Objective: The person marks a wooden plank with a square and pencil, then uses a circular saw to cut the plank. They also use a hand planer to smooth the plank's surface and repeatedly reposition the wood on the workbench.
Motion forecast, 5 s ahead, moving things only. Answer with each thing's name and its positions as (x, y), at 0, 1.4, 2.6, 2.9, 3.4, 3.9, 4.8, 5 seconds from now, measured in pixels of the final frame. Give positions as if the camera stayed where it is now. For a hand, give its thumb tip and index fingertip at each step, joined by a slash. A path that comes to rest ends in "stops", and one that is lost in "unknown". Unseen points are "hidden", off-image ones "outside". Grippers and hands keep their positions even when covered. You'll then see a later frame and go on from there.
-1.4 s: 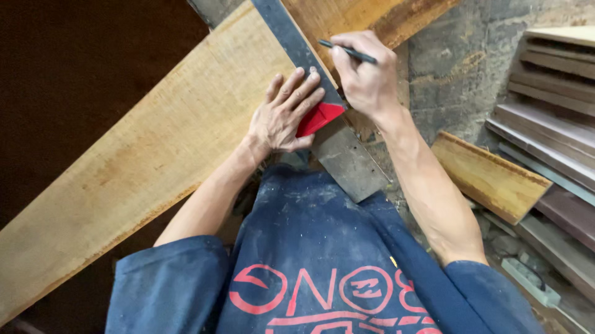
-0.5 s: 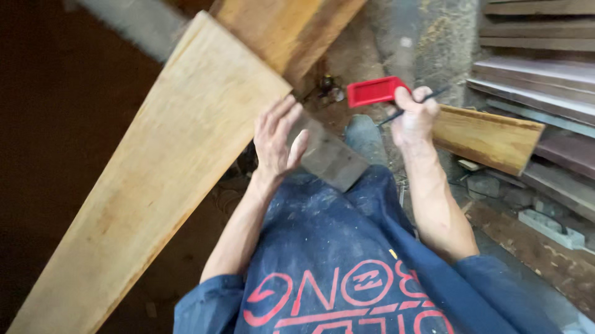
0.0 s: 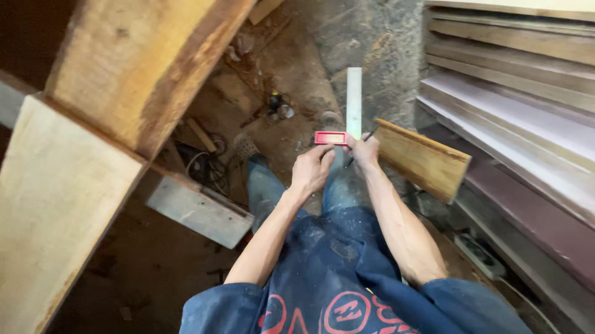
try square with red handle: (350, 122) outside stops
black pencil: (360, 148) outside hidden hidden hidden hidden hidden hidden
long pale wooden plank: (56, 213) (56, 213) (56, 213) (56, 213) (56, 213) (29, 240) outside outside
small pale wood block: hidden hidden outside (96, 31) (124, 112) (145, 128) (125, 146) (125, 146)
left hand: (331, 151)/(330, 143) outside (363, 12)/(355, 14) (276, 107)/(270, 102) (128, 198)/(123, 194) (64, 156)/(41, 151) (6, 120)/(22, 127) outside/(14, 135)
right hand: (346, 134)/(351, 139) outside outside (177, 89)/(177, 49) (166, 150)/(158, 122) (182, 163)/(181, 137) (100, 210)/(114, 181) (102, 208)/(115, 181)

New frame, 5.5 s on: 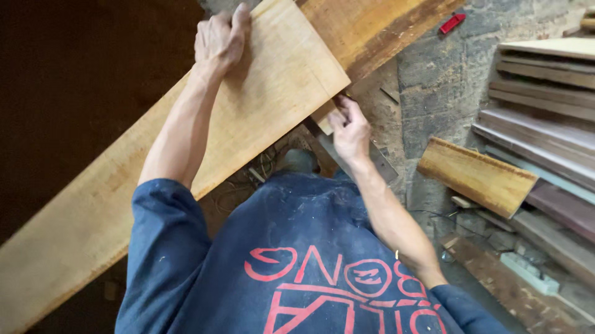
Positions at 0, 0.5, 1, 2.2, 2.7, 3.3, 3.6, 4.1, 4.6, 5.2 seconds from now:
long pale wooden plank: (149, 158) (231, 126) stops
red and gray circular saw: hidden hidden (238, 266) (256, 273) (281, 314) (450, 204) (404, 154) (366, 126) (361, 123) (362, 118)
right hand: (333, 117)/(346, 99) (299, 182)/(299, 172) (299, 209)/(299, 203) (276, 258)/(273, 253) (307, 308)/(294, 289) (422, 237)/(419, 207) (383, 196)/(384, 169) (347, 179)/(348, 158) (344, 174)/(344, 145) (343, 171)/(343, 139)

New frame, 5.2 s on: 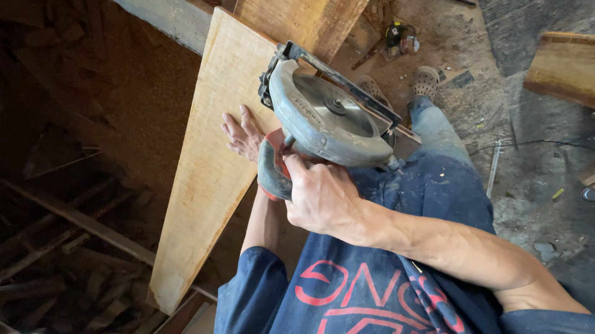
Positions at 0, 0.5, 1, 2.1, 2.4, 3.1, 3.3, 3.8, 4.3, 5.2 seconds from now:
red and gray circular saw: (323, 116) (317, 115) (310, 108) (288, 94) (280, 87) (260, 76) (254, 71) (243, 63) (231, 59) (190, 43)
right hand: (290, 194)/(288, 158) (284, 188)/(281, 154) (271, 181)/(267, 146) (244, 167)/(247, 143) (233, 162)/(237, 131) (193, 144)/(214, 124) (187, 138)/(207, 117) (176, 128)/(195, 113) (158, 118)/(179, 105) (146, 113)/(143, 100)

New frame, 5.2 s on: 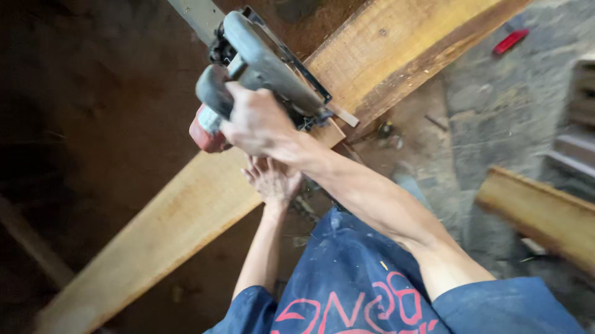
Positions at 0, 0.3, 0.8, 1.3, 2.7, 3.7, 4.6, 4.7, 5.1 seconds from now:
long pale wooden plank: (186, 218) (186, 218) (186, 218) (186, 218) (186, 218) (186, 218) (212, 199) (214, 196) (229, 199)
red and gray circular saw: (260, 79) (383, 128) (567, 156) (432, 245) (279, 237) (298, 234) stops
thin wood offcut strip: (343, 115) (343, 115) (343, 115) hidden hidden hidden (296, 61) hidden hidden
left hand: (292, 166)/(265, 145) (317, 157)/(285, 140) (392, 147)/(382, 135) (406, 308)/(407, 306) (330, 287)/(332, 282) (325, 296)/(324, 288) (303, 166)/(301, 168) (300, 164)/(304, 163) (286, 163)/(295, 160)
right hand: (227, 116)/(225, 105) (398, 190)/(390, 157) (576, 203)/(575, 187) (490, 333)/(462, 304) (299, 251)/(296, 249) (329, 273)/(323, 269) (328, 77)/(324, 67) (309, 34)/(304, 16) (349, 159)/(354, 155)

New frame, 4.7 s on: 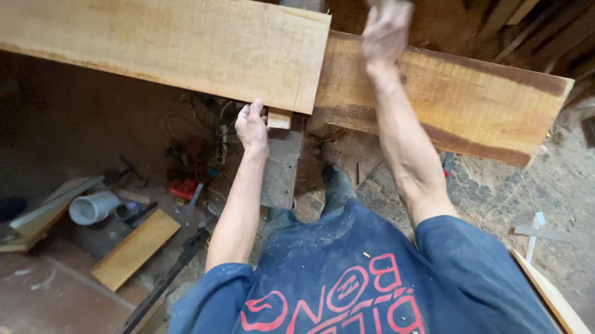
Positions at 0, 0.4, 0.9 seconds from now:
long pale wooden plank: (167, 45) (177, 63) (162, 70)
small pale wood block: (279, 119) (279, 119) (299, 132)
left hand: (258, 103)/(261, 106) (249, 91)/(257, 96) (252, 91)/(261, 94)
right hand: (365, 25)/(375, 9) (296, 137)/(300, 138) (308, 145)/(306, 146)

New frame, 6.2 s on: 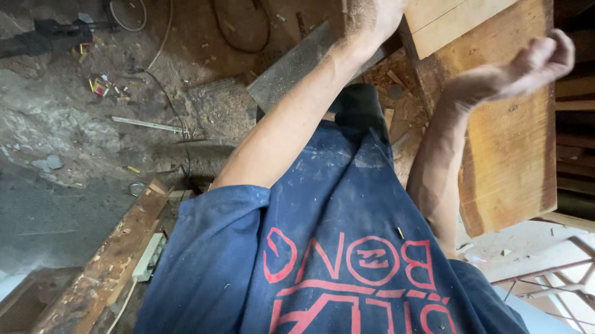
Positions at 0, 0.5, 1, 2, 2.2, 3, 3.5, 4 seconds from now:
long dark metal bar clamp: (37, 41) (37, 41) (37, 41) (37, 41) (37, 41) (37, 41) outside (29, 99)
right hand: (544, 38)/(554, 24) (561, 37)/(577, 24) (550, 28)/(569, 14) (311, 91)/(323, 84) (240, 99)/(264, 112) outside outside outside

